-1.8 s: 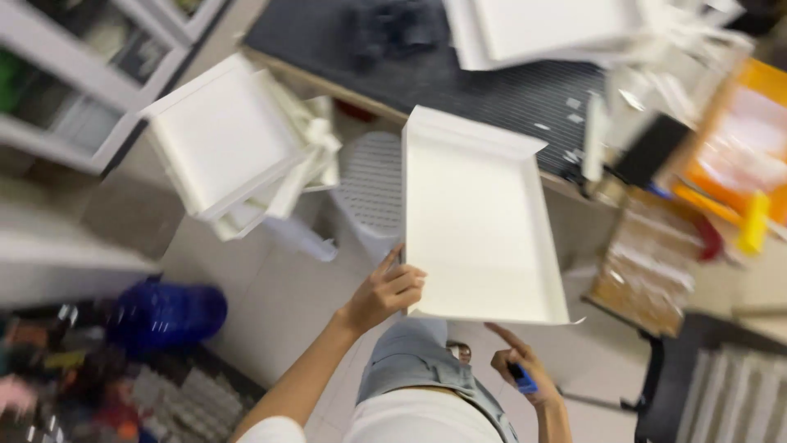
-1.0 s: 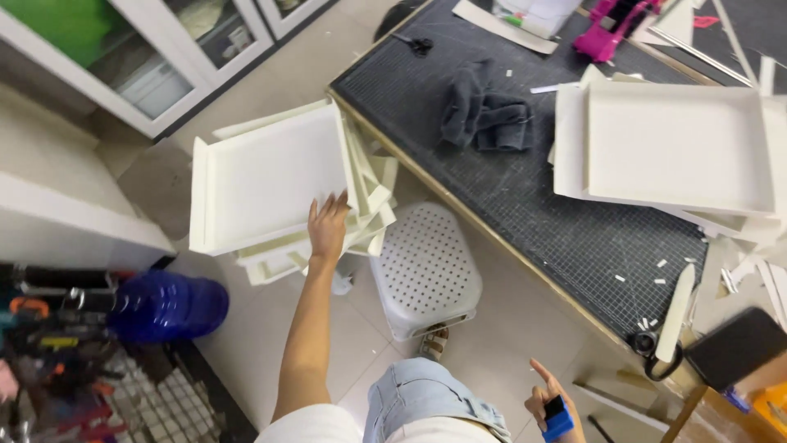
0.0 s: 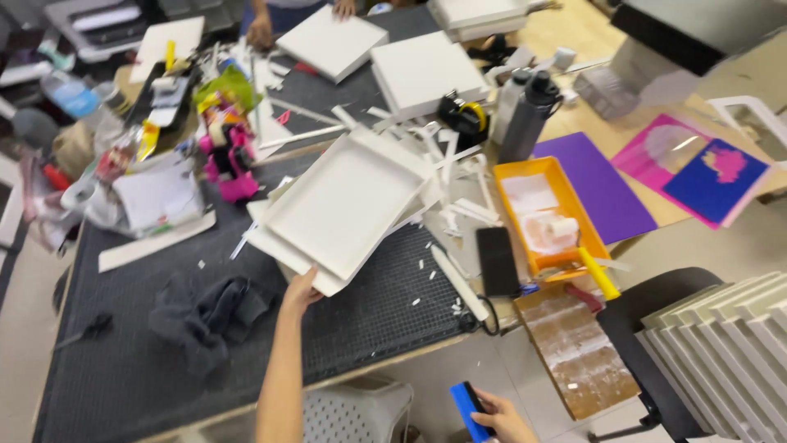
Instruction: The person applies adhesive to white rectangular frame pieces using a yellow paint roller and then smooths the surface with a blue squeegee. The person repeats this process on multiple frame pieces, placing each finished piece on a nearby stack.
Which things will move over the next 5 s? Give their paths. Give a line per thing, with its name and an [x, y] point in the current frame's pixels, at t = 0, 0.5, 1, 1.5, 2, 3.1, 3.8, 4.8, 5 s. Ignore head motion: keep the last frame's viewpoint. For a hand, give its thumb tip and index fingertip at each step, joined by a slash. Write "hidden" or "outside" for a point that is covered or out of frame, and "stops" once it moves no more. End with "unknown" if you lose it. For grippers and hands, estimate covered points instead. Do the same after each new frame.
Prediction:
white cardboard tray frame: [344, 207] [251, 276] outside [570, 417] [581, 424] [573, 409] [576, 409] [564, 410] [557, 416]
blue squeegee: [471, 411] [418, 286] stops
yellow-handled paint roller: [583, 256] [583, 256] [583, 256] [578, 241] [567, 213] [567, 240] [575, 228] [564, 214] [564, 221]
left hand: [317, 262]/[318, 268] [248, 316]/[251, 314] outside [621, 413]/outside [569, 433]/[579, 426] [573, 413]/[589, 417] [573, 408]/[588, 412] [564, 415]/[570, 411] [559, 412]/[553, 414]
right hand: [471, 410]/[471, 384] [454, 319]/[454, 303] [609, 372]/[590, 361] [574, 281]/[583, 245] [575, 227]/[569, 213] [579, 239]/[563, 235] [589, 226]/[582, 232] [582, 228]/[572, 230] [580, 233]/[570, 233]

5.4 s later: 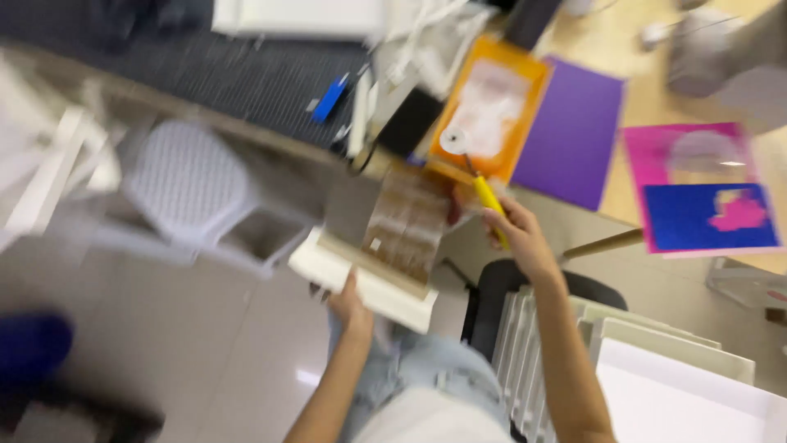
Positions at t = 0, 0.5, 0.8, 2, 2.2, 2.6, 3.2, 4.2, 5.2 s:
white cardboard tray frame: [365, 279] [376, 283] [378, 280] [376, 277] [376, 279] [374, 281] [373, 283] [371, 286] [392, 289]
yellow-handled paint roller: [477, 180] [440, 290] [381, 265] [449, 292] [487, 302] [356, 261] [485, 292] [493, 270] [444, 298]
left hand: [352, 272]/[344, 275] [366, 272]/[357, 276] [372, 269]/[368, 269] [373, 273]/[362, 270] [370, 274]/[361, 272] [370, 275]/[363, 272] [364, 284]/[358, 278] [329, 280]/[350, 271] [394, 284]/[386, 277]
right hand: [485, 210]/[478, 207] [465, 315]/[443, 294] [401, 286]/[382, 271] [484, 320]/[458, 297] [515, 330]/[487, 307] [380, 278]/[358, 268] [509, 315]/[495, 293] [451, 318]/[465, 313] [459, 316]/[441, 303]

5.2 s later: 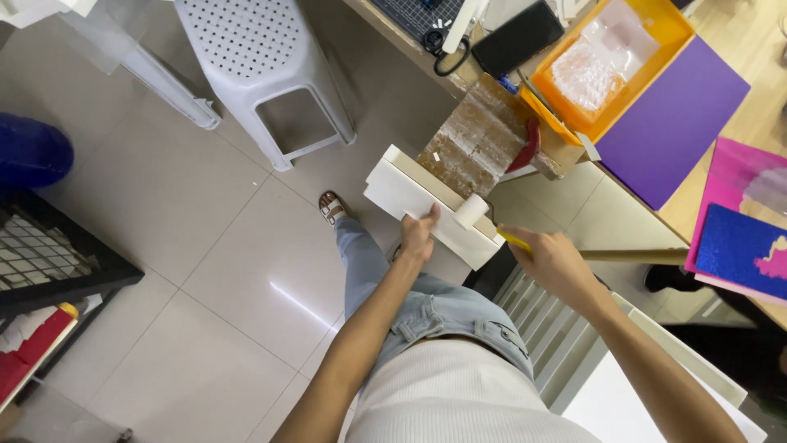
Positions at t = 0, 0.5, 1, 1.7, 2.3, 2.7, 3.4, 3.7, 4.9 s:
white cardboard tray frame: [434, 208] [432, 202] [436, 205] [431, 201] [432, 202] [433, 210] hidden hidden [455, 207]
blue squeegee: outside outside outside outside outside outside outside outside [436, 228]
yellow-handled paint roller: [497, 228] [466, 201] [532, 252] [535, 248] [434, 173] [562, 224] [591, 133] stops
right hand: [514, 246]/[498, 229] [476, 211]/[457, 195] [550, 271]/[532, 249] [557, 269]/[538, 246] [462, 202]/[444, 181] [586, 248]/[579, 229] outside outside [451, 216]/[441, 217]

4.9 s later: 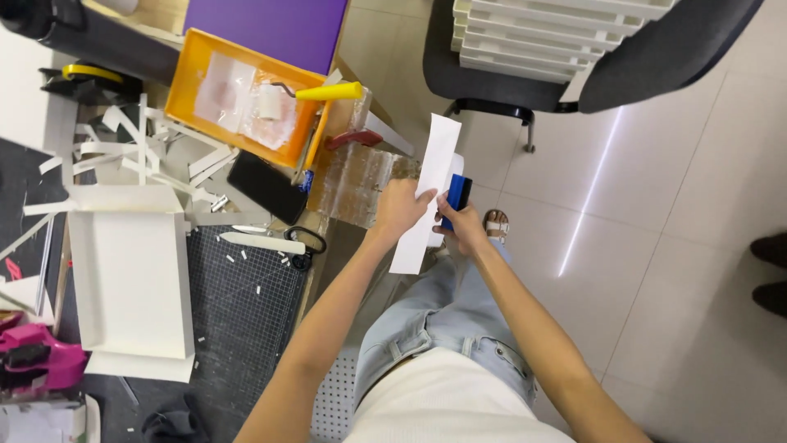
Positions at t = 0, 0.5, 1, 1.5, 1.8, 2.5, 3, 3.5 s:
white cardboard tray frame: [428, 194] [436, 192] [431, 194] [448, 200] [445, 197] [442, 190] [437, 186] [435, 191]
blue squeegee: [455, 201] [463, 188] [474, 227] [485, 264] [485, 209] [441, 233] [466, 135] [460, 223]
left hand: [432, 194]/[414, 201] [424, 192]/[409, 203] [503, 190]/[496, 163] [494, 213]/[493, 183] [458, 197]/[461, 165] [433, 198]/[440, 168] [430, 196]/[436, 166] [435, 204]/[437, 172]
right hand: [438, 194]/[442, 200] [432, 195]/[448, 193] [433, 192]/[458, 191] [486, 243]/[486, 249] [488, 196]/[500, 181] [437, 232]/[441, 223] [460, 142]/[467, 120] [458, 228]/[465, 207]

